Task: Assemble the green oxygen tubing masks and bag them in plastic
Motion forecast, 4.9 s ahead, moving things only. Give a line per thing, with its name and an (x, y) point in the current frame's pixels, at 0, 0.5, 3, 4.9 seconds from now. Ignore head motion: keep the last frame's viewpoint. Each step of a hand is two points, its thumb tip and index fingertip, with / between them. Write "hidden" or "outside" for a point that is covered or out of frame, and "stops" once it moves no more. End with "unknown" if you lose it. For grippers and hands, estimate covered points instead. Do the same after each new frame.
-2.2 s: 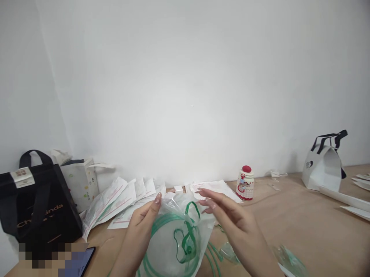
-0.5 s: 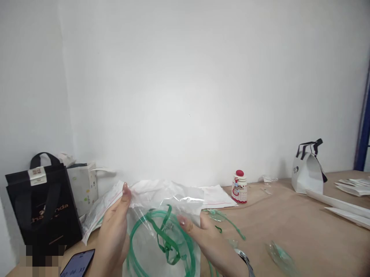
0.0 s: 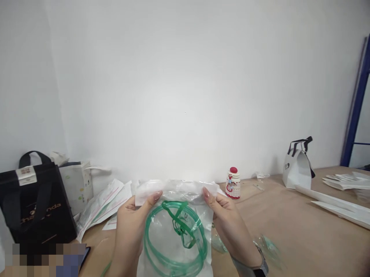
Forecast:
plastic pouch with coiled green tubing mask: (175, 231) (106, 189) (111, 196) (111, 196)
clear oxygen mask with green tubing attached: (219, 243) (219, 243) (184, 250) (206, 254)
left hand: (157, 190)/(155, 190) (107, 185)/(98, 185) unknown
right hand: (203, 190)/(196, 200) (204, 182)/(201, 173) (186, 260)/(182, 264) (206, 196)/(211, 205)

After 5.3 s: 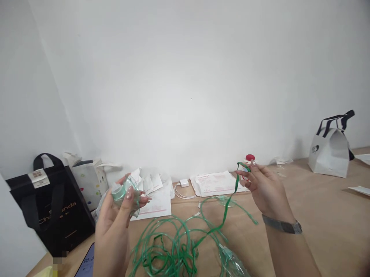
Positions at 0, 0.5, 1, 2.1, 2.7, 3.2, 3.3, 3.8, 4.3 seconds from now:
clear green oxygen mask: (125, 195) (136, 197) (166, 197) (200, 232) (194, 224) (169, 204) (158, 204) (171, 197) (179, 204)
green elastic strap: (224, 215) (227, 225) (202, 222) (191, 204) (195, 203) (212, 227) (209, 229) (206, 233) (211, 237)
left hand: (133, 187)/(127, 177) (152, 189)/(130, 179) (160, 191)/(162, 180) (203, 224)/(208, 221) (198, 217)/(205, 214) (168, 199)/(169, 196) (157, 198)/(159, 198) (170, 199)/(168, 187) (175, 202)/(174, 195)
right hand: (253, 161)/(252, 165) (242, 164)/(239, 159) (205, 182)/(196, 178) (193, 189)/(188, 191) (198, 179)/(193, 183) (205, 181)/(200, 173) (204, 182)/(198, 176) (201, 182)/(198, 186) (190, 193)/(190, 192)

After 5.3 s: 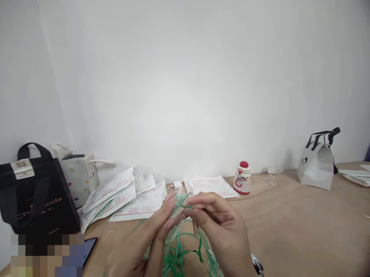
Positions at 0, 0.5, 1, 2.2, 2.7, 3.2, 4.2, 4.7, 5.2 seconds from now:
clear green oxygen mask: (179, 208) (183, 208) (186, 209) hidden (186, 210) (183, 209) (187, 220) (182, 221) (171, 226)
green elastic strap: (198, 248) (196, 250) (197, 246) (192, 245) (192, 251) (195, 250) (198, 251) (180, 252) (162, 275)
right hand: (188, 208)/(190, 203) (192, 217)/(197, 219) (189, 214)/(200, 203) (191, 212)/(193, 202) (192, 217)/(202, 205) (196, 215)/(205, 212) (196, 247)/(203, 218) (189, 251)/(191, 248) (177, 262)/(166, 251)

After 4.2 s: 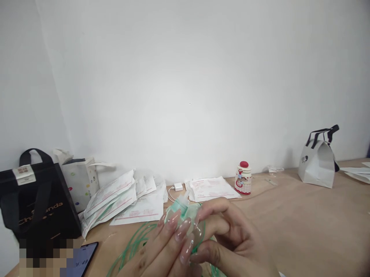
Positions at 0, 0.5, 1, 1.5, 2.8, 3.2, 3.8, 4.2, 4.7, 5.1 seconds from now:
clear green oxygen mask: (184, 221) (180, 222) (170, 228) (171, 224) (99, 204) (102, 201) (133, 192) (160, 199) (161, 197) (165, 204)
green elastic strap: (195, 251) (178, 253) (160, 276) (163, 253) (163, 196) (183, 184) (174, 235) (178, 247) (164, 239) (166, 243)
right hand: (193, 247)/(200, 219) (187, 251)/(188, 249) (175, 263)/(164, 252) (177, 246)/(169, 257) (208, 189)/(201, 187) (275, 169)/(279, 167) (239, 174)/(237, 169) (204, 186)/(205, 182) (191, 192)/(193, 202) (182, 199)/(189, 218)

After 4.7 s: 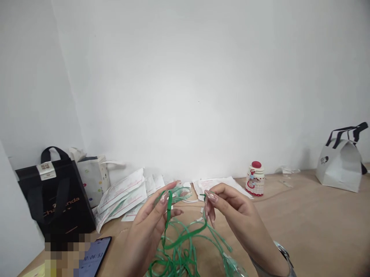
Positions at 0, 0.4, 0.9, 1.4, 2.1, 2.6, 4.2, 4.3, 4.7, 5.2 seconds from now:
clear green oxygen mask: (177, 196) (181, 204) (184, 202) (186, 205) (188, 205) (190, 204) (189, 213) (189, 211) (193, 205) (179, 196)
green elastic strap: (184, 239) (186, 244) (185, 247) (190, 249) (193, 246) (196, 247) (177, 235) (178, 233) (183, 236) (171, 221)
left hand: (166, 193)/(174, 182) (173, 192)/(184, 189) (179, 201)/(181, 187) (184, 203)/(186, 189) (186, 203)/(188, 190) (186, 202)/(189, 190) (186, 196)/(193, 200) (185, 194)/(194, 197) (179, 190)/(191, 189) (162, 188)/(171, 184)
right hand: (210, 192)/(211, 203) (200, 200)/(208, 220) (200, 205)/(213, 226) (204, 207)/(217, 227) (203, 204)/(214, 226) (202, 203)/(215, 224) (205, 217)/(199, 230) (206, 216)/(199, 226) (207, 213)/(195, 204) unknown

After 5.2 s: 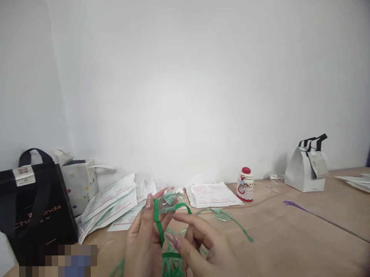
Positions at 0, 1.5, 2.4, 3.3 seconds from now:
clear green oxygen mask: (169, 204) (149, 209) (183, 219) outside
green elastic strap: (160, 231) (149, 249) (190, 259) hidden
left hand: (151, 196)/(161, 191) (137, 192)/(148, 189) (161, 198)/(176, 194) unknown

